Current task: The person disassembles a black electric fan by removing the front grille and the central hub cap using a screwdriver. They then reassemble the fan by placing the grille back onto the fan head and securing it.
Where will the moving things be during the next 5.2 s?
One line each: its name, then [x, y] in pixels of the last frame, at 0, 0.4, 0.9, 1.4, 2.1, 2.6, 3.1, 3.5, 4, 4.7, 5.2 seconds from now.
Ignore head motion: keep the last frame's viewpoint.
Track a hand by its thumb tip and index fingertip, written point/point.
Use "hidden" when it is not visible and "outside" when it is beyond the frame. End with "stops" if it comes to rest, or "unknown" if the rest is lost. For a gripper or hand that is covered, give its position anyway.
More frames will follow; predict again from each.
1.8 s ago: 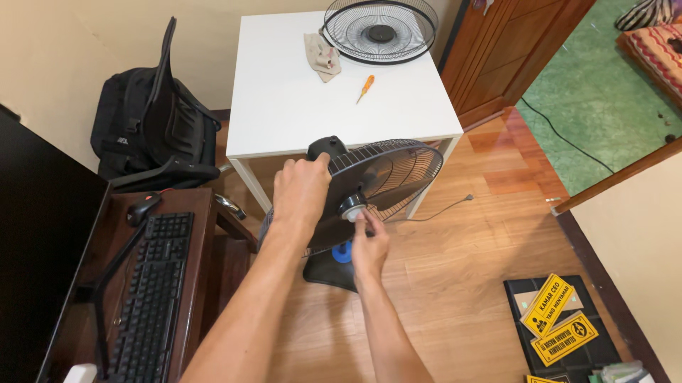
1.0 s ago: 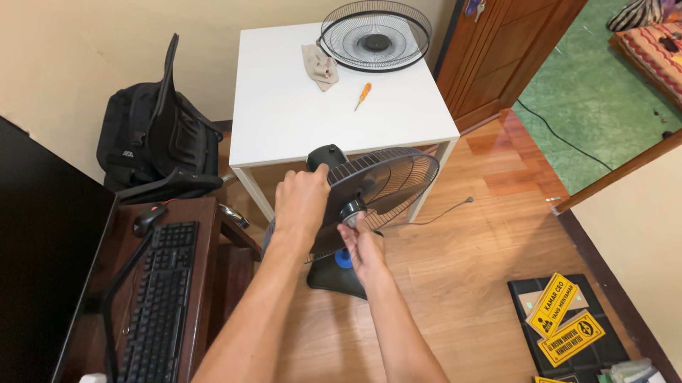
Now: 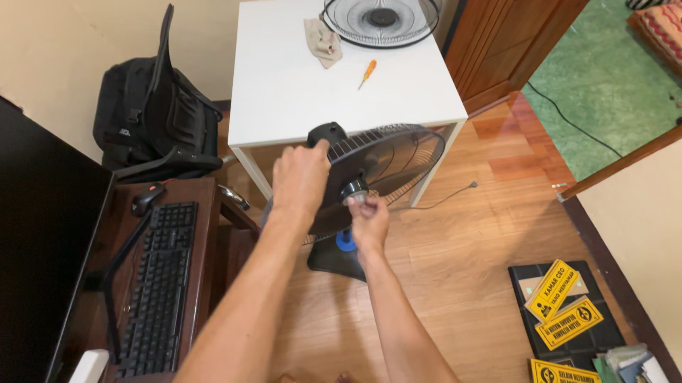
white fan blade lock knob: [358, 197] [356, 198] [354, 198] [354, 199] [356, 198] [356, 198] [358, 197] [355, 199] [354, 200] [354, 198] [347, 184]
left hand: [320, 156]/[322, 152] [320, 166]/[317, 158] [320, 166]/[318, 153] [321, 163]/[319, 153] [318, 159]/[318, 154] [319, 157]/[318, 154] [324, 157]/[322, 155] [322, 160]/[320, 158] [321, 159]/[319, 155] [315, 167]/[319, 153] [450, 125]/[436, 104]
right hand: [351, 198]/[362, 199] [357, 191]/[359, 199] [365, 192]/[353, 198] [362, 190]/[350, 198] [365, 190]/[353, 196] [372, 193]/[355, 201] [350, 201]/[361, 202] [363, 189]/[354, 196] [363, 193]/[352, 202] [350, 198]/[361, 198] [453, 123]/[447, 121]

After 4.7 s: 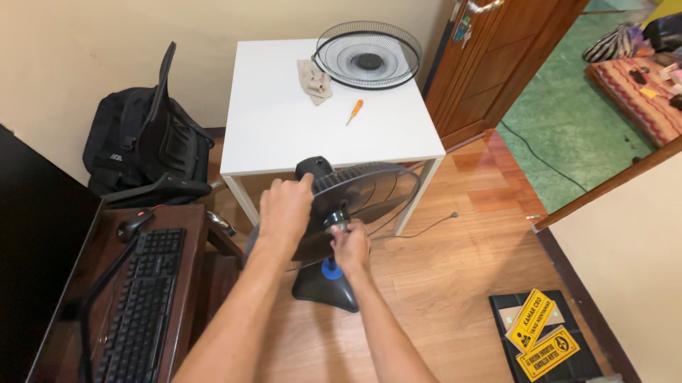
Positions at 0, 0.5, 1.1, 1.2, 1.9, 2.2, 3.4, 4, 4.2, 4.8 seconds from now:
black wire fan grille with rim ring: [368, 56] [368, 56] [368, 56] [368, 56] [356, 53] [358, 74] [363, 108] [334, 108] [317, 115] [336, 113]
round dark grille hub cap: [368, 62] [368, 62] [368, 62] [368, 62] [368, 62] [359, 70] [364, 97] [353, 41] [355, 25] [365, 85]
white fan blade lock knob: [338, 228] [331, 214] [322, 195] [322, 195] hidden hidden hidden hidden hidden hidden
left hand: [302, 199]/[305, 186] [421, 163]/[408, 145] [437, 94]/[433, 92] [427, 84]/[424, 87] [387, 94]/[386, 96] [370, 97]/[370, 99] [353, 125]/[349, 128] [335, 138]/[323, 140] [327, 149]/[314, 153] [336, 143]/[325, 147]
right hand: [335, 227]/[345, 227] [424, 160]/[420, 158] [447, 73]/[440, 76] [433, 68]/[428, 69] [384, 80]/[374, 69] [380, 93]/[374, 91] [374, 82]/[370, 81] [365, 30]/[361, 31] [367, 18]/[364, 17] [373, 83]/[371, 83]

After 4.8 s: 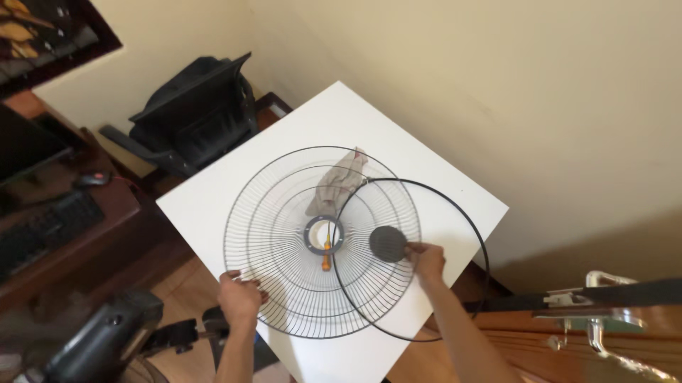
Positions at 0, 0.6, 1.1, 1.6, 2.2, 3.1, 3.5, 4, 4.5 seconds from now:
black wire fan grille with rim ring: [324, 240] [362, 243] [372, 241] [373, 237] [370, 233] [378, 235] [376, 234] [379, 230] [373, 233]
round dark grille hub cap: [388, 244] [372, 240] [367, 238] [369, 235] [367, 234] [375, 231] [375, 231] [375, 231] [368, 229]
orange-handled screwdriver: [326, 250] [326, 250] [326, 250] [326, 250] [326, 250] [326, 250] [326, 250] [317, 233] [306, 229]
left hand: [249, 282]/[241, 273] [287, 278]/[280, 268] [302, 281]/[295, 269] [304, 279]/[295, 269] [304, 277]/[296, 266] [315, 275]/[312, 271] [296, 262]/[298, 251] [327, 263]/[314, 240] [314, 264]/[300, 249]
right hand: [409, 245]/[410, 242] [462, 213]/[458, 216] [373, 236]/[370, 232] [373, 233]/[373, 234] [366, 228]/[370, 233] [441, 205]/[441, 205] [441, 215]/[441, 214] [396, 223]/[400, 221] [369, 231]/[367, 235]

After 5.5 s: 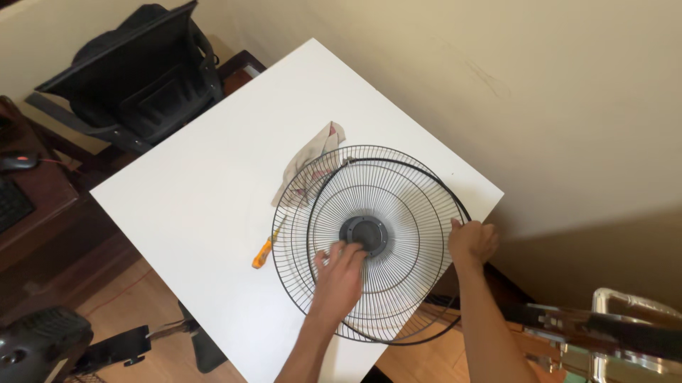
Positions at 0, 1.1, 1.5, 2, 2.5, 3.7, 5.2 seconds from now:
left hand: [352, 271]/[362, 255] [375, 260]/[367, 239] [375, 258]/[367, 237] [377, 260]/[365, 238] [377, 260]/[365, 238] [374, 256]/[366, 240] [369, 250]/[361, 237]
right hand: [453, 220]/[468, 233] [451, 210]/[446, 227] [446, 211]/[445, 225] [442, 210]/[443, 224] [442, 211]/[442, 226] [440, 209]/[444, 227] [444, 219]/[450, 234]

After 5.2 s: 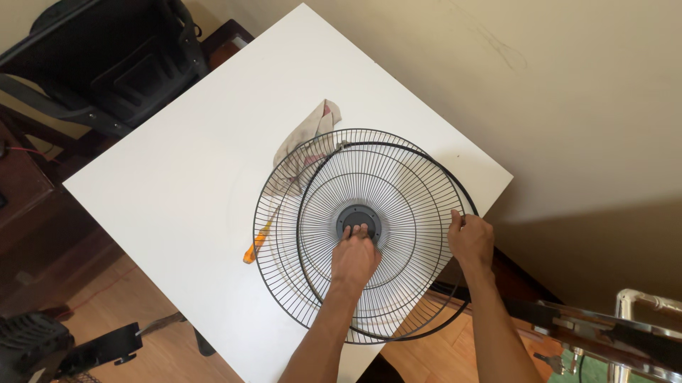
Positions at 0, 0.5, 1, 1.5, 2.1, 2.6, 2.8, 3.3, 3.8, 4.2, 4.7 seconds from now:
left hand: [372, 248]/[363, 233] [370, 247]/[363, 235] [371, 247]/[364, 240] [370, 246]/[364, 238] [369, 245]/[365, 237] [371, 246]/[365, 242] [370, 246]/[365, 241] [369, 244]/[364, 235] [368, 244]/[365, 236] [370, 244]/[365, 233] [367, 257]/[367, 248]
right hand: [453, 211]/[460, 226] [455, 218]/[459, 240] [455, 217]/[458, 235] [451, 205]/[455, 226] [451, 203]/[458, 218] [449, 202]/[457, 222] [449, 203]/[458, 222] [449, 201]/[457, 218] [450, 200]/[457, 219] [456, 205]/[443, 205] [381, 244]/[375, 235]

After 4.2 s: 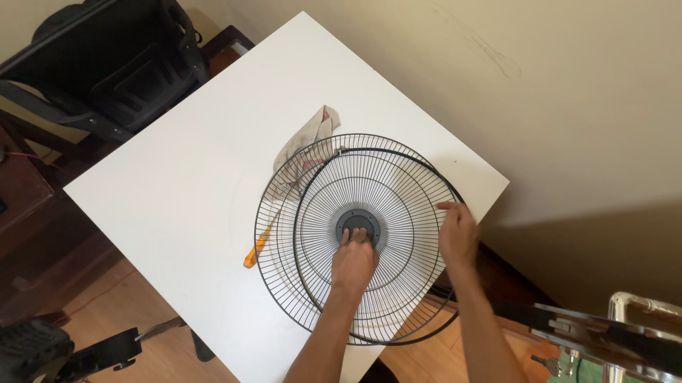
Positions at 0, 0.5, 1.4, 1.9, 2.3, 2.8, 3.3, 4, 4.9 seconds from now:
left hand: [369, 248]/[364, 237] [366, 261]/[366, 252] [358, 263]/[357, 256] [361, 253]/[349, 232] [368, 243]/[346, 224] [368, 246]/[347, 224] [370, 247]/[346, 223] [372, 250]/[350, 233] [374, 250]/[352, 234]
right hand: [454, 208]/[441, 209] [379, 248]/[374, 239] [374, 228]/[370, 222] [356, 219]/[357, 214] [351, 217]/[352, 213] [348, 218]/[343, 213] [348, 217]/[342, 214] [341, 219]/[337, 214] [340, 222]/[343, 214]

